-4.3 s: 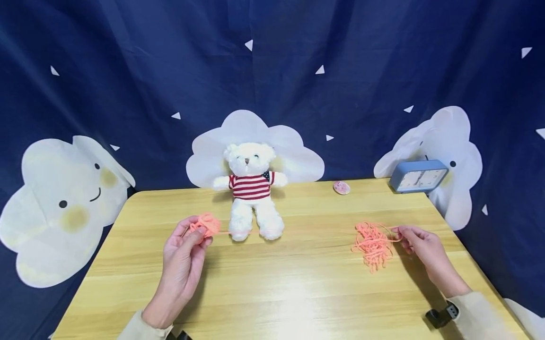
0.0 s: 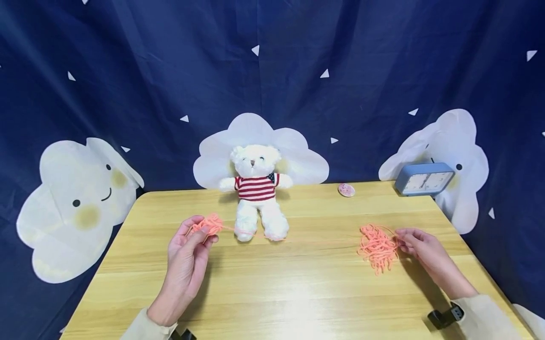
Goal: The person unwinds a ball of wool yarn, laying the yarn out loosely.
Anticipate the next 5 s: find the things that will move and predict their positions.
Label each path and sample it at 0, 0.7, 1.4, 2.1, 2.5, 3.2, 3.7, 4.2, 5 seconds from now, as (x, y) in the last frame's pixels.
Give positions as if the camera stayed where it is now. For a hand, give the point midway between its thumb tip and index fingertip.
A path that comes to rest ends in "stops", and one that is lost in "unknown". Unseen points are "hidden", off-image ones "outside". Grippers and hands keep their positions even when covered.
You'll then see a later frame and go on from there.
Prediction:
ball of coral-pink yarn: (209, 226) (220, 227) (225, 226) (222, 228) (218, 228) (214, 229) (210, 228) (209, 228) (216, 227)
left hand: (204, 224) (215, 226) (221, 224) (218, 225) (214, 226) (208, 226) (206, 225) (205, 224) (212, 223)
right hand: (396, 235) (342, 224) (275, 238) (296, 238) (323, 229) (371, 227) (400, 232) (401, 238) (377, 223)

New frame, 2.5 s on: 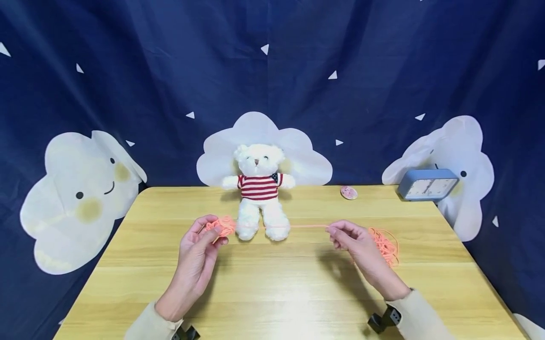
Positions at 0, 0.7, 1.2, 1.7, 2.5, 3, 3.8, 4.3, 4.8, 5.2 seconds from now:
left hand: (217, 224) (211, 224) (209, 223) (208, 222) (215, 221) (216, 221) (214, 221) (211, 221) (207, 221) (204, 221)
right hand: (326, 231) (374, 231) (403, 237) (404, 243) (380, 227) (302, 239) (337, 234) (373, 238) (390, 237) (400, 236)

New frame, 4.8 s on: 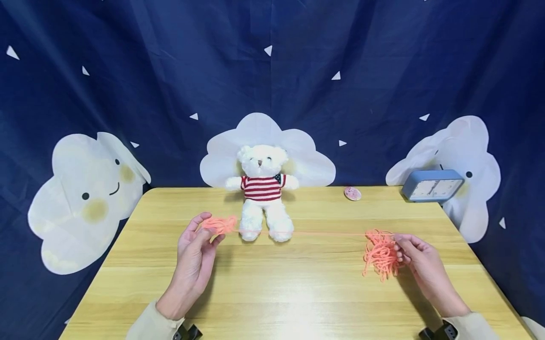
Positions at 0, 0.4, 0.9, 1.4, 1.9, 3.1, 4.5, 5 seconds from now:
ball of coral-pink yarn: (220, 226) (218, 228) (218, 227) (220, 226) (223, 226) (226, 226) (207, 226) (208, 227)
right hand: (394, 238) (405, 238) (404, 239) (405, 236) (368, 230) (292, 252) (385, 235) (405, 238)

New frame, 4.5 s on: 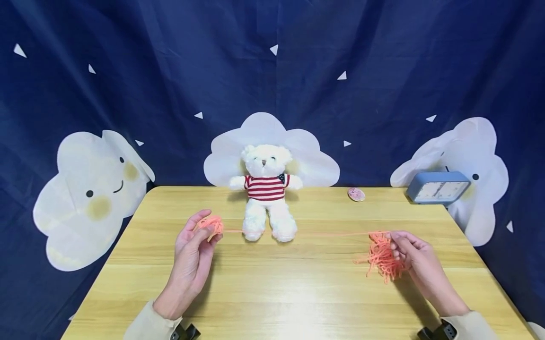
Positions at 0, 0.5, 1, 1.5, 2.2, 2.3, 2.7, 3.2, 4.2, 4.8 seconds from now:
ball of coral-pink yarn: (211, 226) (212, 226) (221, 225) (227, 226) (229, 225) (230, 226) (229, 224) (219, 222) (217, 226) (214, 230)
left hand: (209, 219) (211, 219) (217, 220) (220, 220) (223, 216) (225, 218) (225, 221) (217, 219) (213, 218) (211, 218)
right hand: (390, 237) (410, 240) (406, 241) (401, 232) (301, 243) (290, 246) (286, 266) (325, 253) (387, 238) (412, 233)

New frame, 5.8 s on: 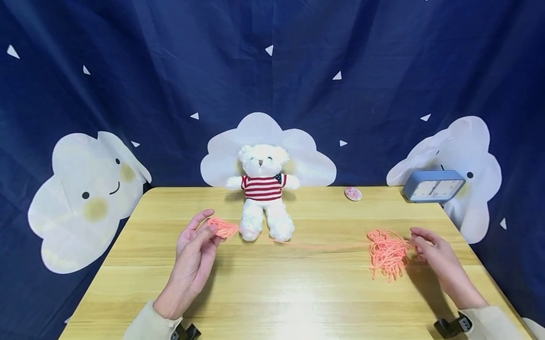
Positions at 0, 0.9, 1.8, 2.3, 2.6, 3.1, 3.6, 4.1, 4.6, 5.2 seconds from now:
ball of coral-pink yarn: (221, 228) (227, 225) (218, 234) (216, 231) (209, 226) (214, 226) (213, 230) (218, 231) (223, 231) (223, 229)
right hand: (409, 235) (303, 238) (321, 246) (368, 239) (389, 240) (415, 238) (414, 244) (405, 235) (320, 241) (303, 257)

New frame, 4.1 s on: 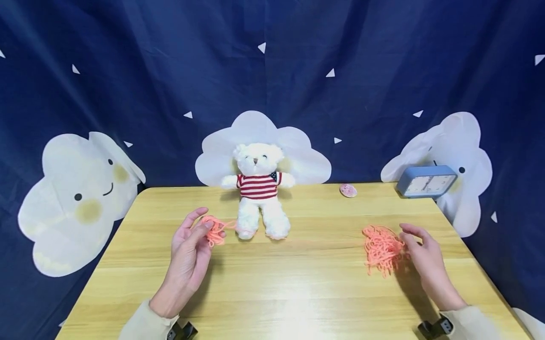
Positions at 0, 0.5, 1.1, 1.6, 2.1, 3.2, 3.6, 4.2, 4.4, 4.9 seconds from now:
left hand: (207, 215) (213, 217) (218, 220) (214, 221) (209, 220) (213, 219) (214, 218) (217, 217) (214, 216) (210, 217)
right hand: (399, 231) (315, 238) (300, 254) (342, 236) (381, 230) (395, 231) (343, 225) (273, 243) (281, 251) (329, 247)

